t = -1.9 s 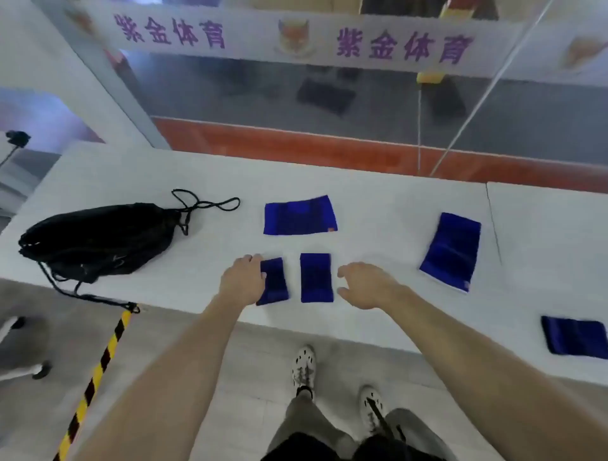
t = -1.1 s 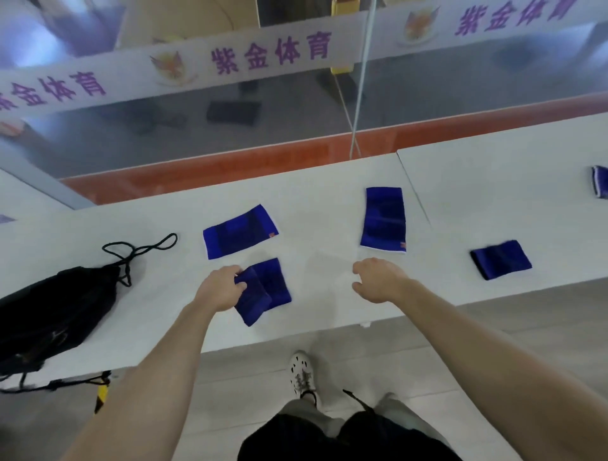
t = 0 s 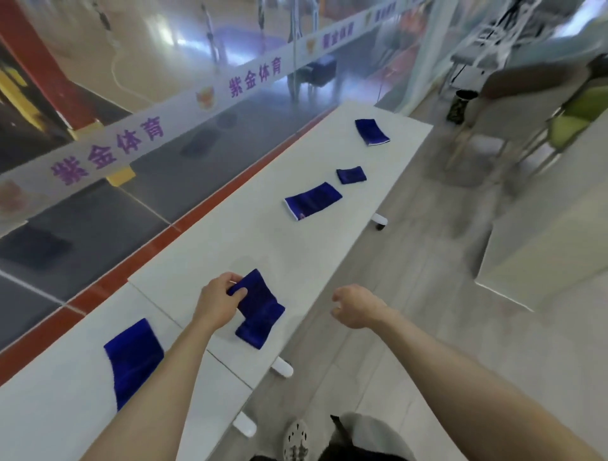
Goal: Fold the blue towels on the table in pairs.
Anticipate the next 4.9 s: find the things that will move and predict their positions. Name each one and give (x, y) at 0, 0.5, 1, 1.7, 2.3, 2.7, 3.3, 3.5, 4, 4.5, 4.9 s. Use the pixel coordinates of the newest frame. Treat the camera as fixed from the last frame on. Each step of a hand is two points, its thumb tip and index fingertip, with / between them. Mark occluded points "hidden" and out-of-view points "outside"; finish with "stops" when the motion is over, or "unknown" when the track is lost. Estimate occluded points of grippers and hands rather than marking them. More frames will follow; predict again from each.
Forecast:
small blue towel: (253, 293) (313, 224) (322, 191) (322, 183) (348, 166) (356, 150) (352, 146) (347, 143) (328, 163) (297, 197) (314, 211)
small blue towel: (351, 175) (351, 175) (351, 175) (345, 184) (368, 151) (362, 145) (357, 143) (348, 140) (330, 161) (299, 194) (316, 209)
left hand: (243, 289)/(242, 282) (305, 215)/(304, 210) (312, 189)/(309, 187) (316, 182)/(313, 183) (345, 165)/(343, 163) (348, 149)/(349, 148) (352, 143)/(345, 143) (344, 140)/(338, 143) (322, 155)/(318, 162) (290, 188)/(284, 194) (308, 201)/(303, 208)
right hand: (336, 308)/(340, 304) (375, 239)/(375, 239) (367, 189)/(366, 187) (345, 183)/(338, 176) (360, 149)/(362, 151) (356, 139)/(359, 141) (350, 137)/(352, 139) (353, 138)/(340, 132) (328, 153)/(329, 157) (299, 182)/(301, 179) (317, 194)/(320, 190)

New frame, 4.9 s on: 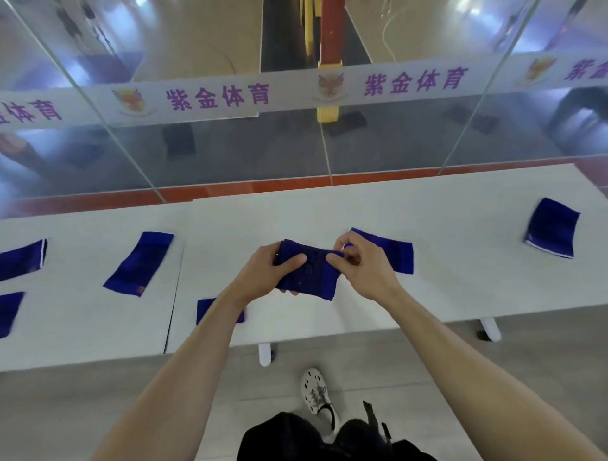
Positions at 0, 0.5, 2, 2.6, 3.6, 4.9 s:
small blue towel: (308, 269) (208, 355) outside outside outside outside
small blue towel: (309, 269) (207, 357) outside outside outside outside
small blue towel: (9, 313) (9, 313) (9, 313) outside (44, 328) (116, 294)
left hand: (306, 255)/(303, 257) (188, 325)/(197, 329) outside outside outside (92, 298)/(100, 290)
right hand: (330, 255)/(337, 253) (228, 328)/(235, 326) outside outside (17, 341)/(45, 331) (222, 323)/(262, 311)

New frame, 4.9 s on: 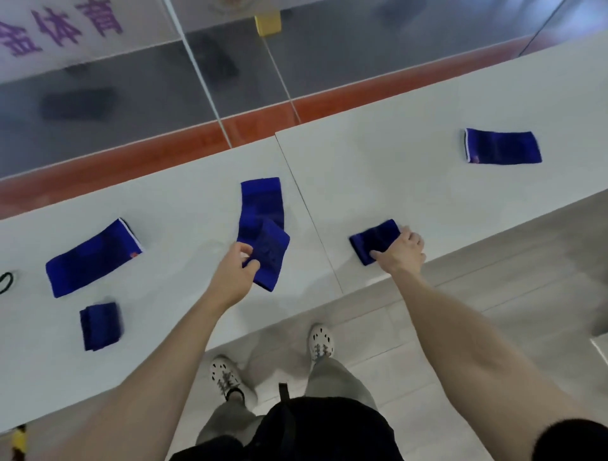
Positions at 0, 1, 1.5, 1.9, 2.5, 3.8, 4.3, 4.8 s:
small blue towel: (265, 253) (204, 259) (185, 266) (173, 267) (186, 252) (168, 254) (171, 248) (175, 248)
small blue towel: (375, 241) (328, 237) (195, 257) (169, 267) (180, 254) (162, 255) (165, 250) (169, 250)
left hand: (253, 261)/(253, 252) (186, 280)/(195, 255) (164, 279)/(182, 252) (148, 263)/(162, 245) (170, 270)/(161, 269) (145, 230)/(148, 230) (118, 241)/(129, 266) (151, 253)/(151, 245)
right hand: (372, 255)/(407, 233) (337, 254)/(338, 248) (198, 237)/(205, 232) (185, 235)/(190, 247) (200, 232)/(203, 232) (178, 238)/(180, 220) (180, 234)/(182, 218) (184, 234)/(196, 218)

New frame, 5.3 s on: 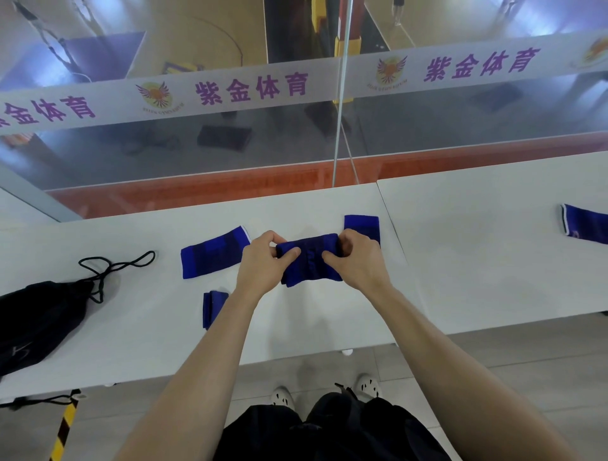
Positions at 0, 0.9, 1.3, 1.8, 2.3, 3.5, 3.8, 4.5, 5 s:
small blue towel: (310, 259) (302, 257) (307, 254) (310, 257) (284, 259) (258, 315) (245, 315) stops
small blue towel: (310, 259) (302, 257) (307, 254) (310, 257) (284, 259) (258, 315) (245, 315) stops
large blue towel with white trim: (215, 253) (215, 253) (215, 253) (215, 253) (215, 253) (215, 253) (215, 253) (223, 250) (296, 266)
left hand: (295, 248)/(285, 248) (285, 250)/(279, 246) (296, 253)/(301, 243) (305, 252)/(305, 242) (275, 256)/(269, 242) (215, 339)/(224, 320) (214, 341)/(223, 323) (248, 272)/(247, 255) (305, 307)/(305, 288)
right hand: (325, 253)/(338, 252) (327, 248)/(328, 249) (327, 244)/(334, 230) (311, 264)/(314, 241) (291, 259)/(303, 245) (261, 315)/(280, 309) (251, 314)/(264, 318) (294, 305)/(298, 296) (349, 314)/(353, 309)

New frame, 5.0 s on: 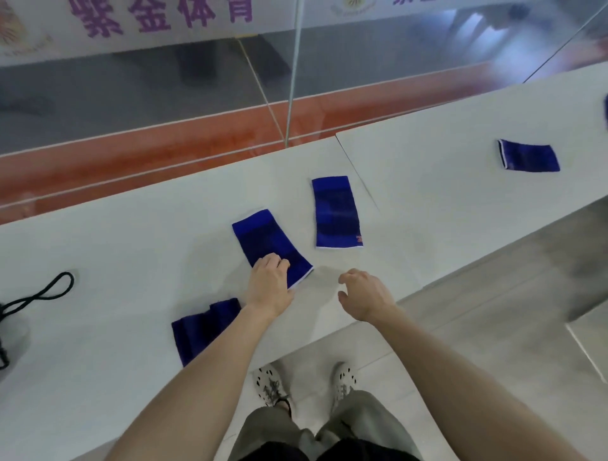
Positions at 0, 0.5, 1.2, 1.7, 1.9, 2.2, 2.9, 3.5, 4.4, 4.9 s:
large blue towel with white trim: (272, 249) (283, 256) (286, 248) (315, 211) (336, 203) (345, 208) (339, 213) stops
left hand: (291, 290)/(286, 270) (286, 300)/(290, 307) (275, 276)/(272, 272) (300, 256)/(296, 254) (307, 237)/(312, 244) (335, 233)/(338, 226) (316, 233)/(316, 228) (313, 232)/(311, 223) (319, 240)/(314, 243) (315, 220)/(311, 228)
right hand: (343, 289)/(343, 281) (365, 260)/(362, 265) (313, 228)/(322, 240) (325, 209)/(327, 192) (344, 207)/(338, 194) (361, 203)/(347, 193) (353, 210)/(349, 208) (350, 206)/(352, 207) (350, 217)/(360, 215) (357, 236)/(366, 220)

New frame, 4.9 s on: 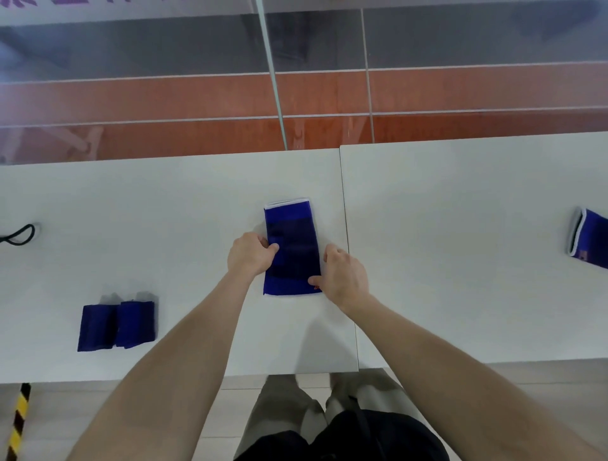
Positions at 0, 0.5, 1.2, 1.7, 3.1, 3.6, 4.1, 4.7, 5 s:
large blue towel with white trim: (292, 247) (292, 243) (217, 278) (169, 314) (204, 324) (202, 325) (202, 325) hidden hidden
large blue towel with white trim: (292, 247) (292, 246) (183, 317) (121, 362) (199, 329) (202, 325) (202, 325) hidden hidden
left hand: (275, 245)/(267, 253) (275, 239)/(268, 219) (193, 270)/(190, 257) (117, 285)/(145, 291) (191, 355)/(197, 343) (198, 354)/(208, 337) (390, 379)/(392, 353) (596, 336)/(595, 321) outside
right hand: (313, 279)/(331, 264) (312, 246)/(327, 225) (246, 268)/(242, 256) (185, 302)/(195, 284) (217, 356)/(223, 328) (290, 367)/(300, 336) (517, 445)/(515, 424) outside outside

